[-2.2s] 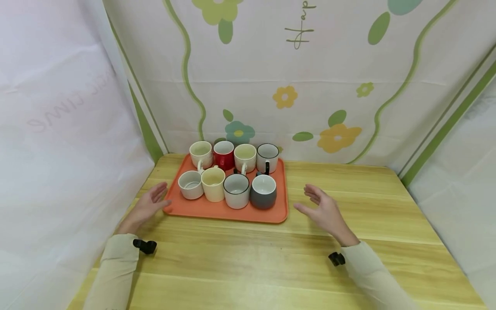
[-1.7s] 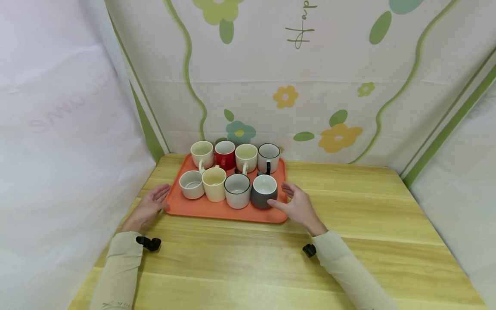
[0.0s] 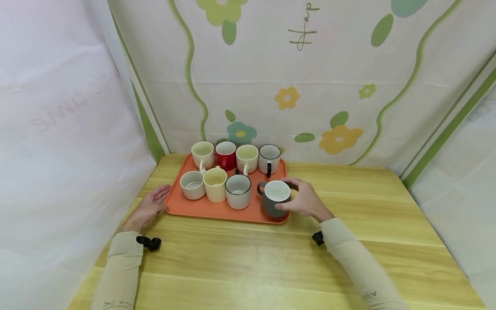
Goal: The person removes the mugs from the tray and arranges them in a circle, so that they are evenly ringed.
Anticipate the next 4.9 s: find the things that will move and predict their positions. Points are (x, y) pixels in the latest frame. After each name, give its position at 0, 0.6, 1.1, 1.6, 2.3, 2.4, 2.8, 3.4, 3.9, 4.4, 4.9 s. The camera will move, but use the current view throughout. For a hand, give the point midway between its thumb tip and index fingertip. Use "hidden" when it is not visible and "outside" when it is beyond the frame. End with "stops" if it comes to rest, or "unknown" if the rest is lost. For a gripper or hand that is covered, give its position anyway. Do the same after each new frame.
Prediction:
dark gray mug: (276, 199) (309, 192) (312, 197) (310, 193) stops
white mug with black rim and handle: (238, 192) (238, 192) (238, 192) (238, 192) (238, 192) (238, 192) (238, 192) (238, 192) (238, 191) (242, 196) (269, 212)
right hand: (278, 196) (312, 188) (316, 194) (314, 189) (311, 177) (305, 177) (271, 176) (239, 187) (234, 186) (237, 192) (266, 208)

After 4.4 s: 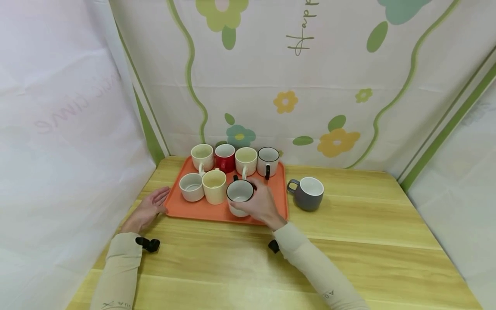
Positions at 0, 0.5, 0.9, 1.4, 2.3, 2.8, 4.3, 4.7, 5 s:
white mug with black rim and handle: (240, 198) (267, 213) (306, 224) (346, 219) (339, 186) (333, 185) stops
right hand: (236, 193) (264, 209) (306, 222) (349, 215) (343, 181) (336, 180) (289, 172) (244, 177) (224, 177)

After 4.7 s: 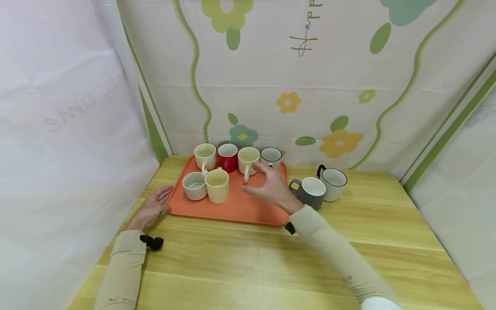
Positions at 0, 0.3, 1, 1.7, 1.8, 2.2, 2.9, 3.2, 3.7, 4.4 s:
pale yellow mug: (218, 186) (218, 186) (217, 186) (234, 193) (240, 195) (274, 213) (354, 219) (366, 202) (361, 189) (357, 191)
right hand: (246, 176) (227, 176) (213, 181) (230, 189) (236, 191) (271, 209) (356, 214) (371, 198) (366, 184) (362, 187)

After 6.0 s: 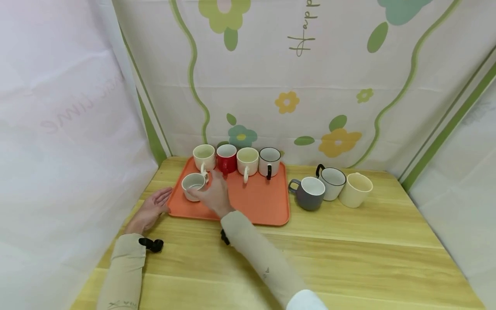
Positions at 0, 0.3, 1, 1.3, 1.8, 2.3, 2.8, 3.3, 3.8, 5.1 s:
short white mug: (194, 187) (194, 186) (204, 187) (220, 203) (279, 228) (362, 227) (379, 212) (377, 209) stops
right hand: (196, 180) (192, 183) (200, 187) (219, 201) (281, 227) (368, 227) (386, 212) (383, 210) (382, 193) (273, 170)

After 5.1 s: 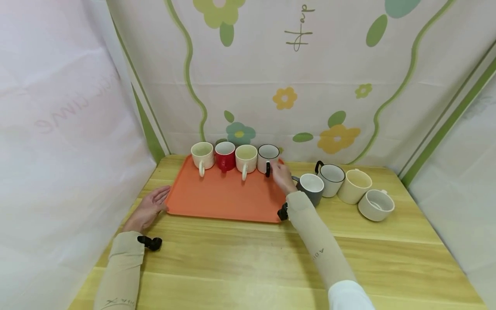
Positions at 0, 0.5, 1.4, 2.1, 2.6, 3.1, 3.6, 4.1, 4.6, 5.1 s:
white mug with black rim and handle: (268, 158) (268, 159) (290, 198) (379, 237) (382, 234) (387, 230) stops
right hand: (272, 167) (265, 166) (314, 205) (414, 250) unknown

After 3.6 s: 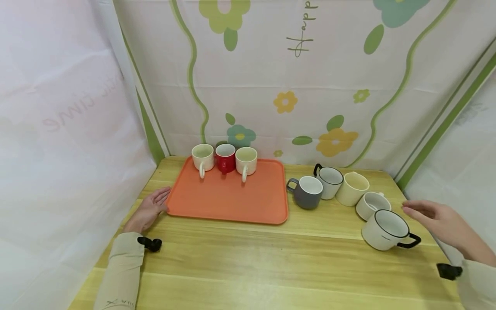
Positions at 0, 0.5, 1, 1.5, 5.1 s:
cream mug: (246, 161) (246, 161) (246, 161) (247, 160) (371, 247)
right hand: (404, 209) (317, 183) (258, 175) (241, 174) (396, 268)

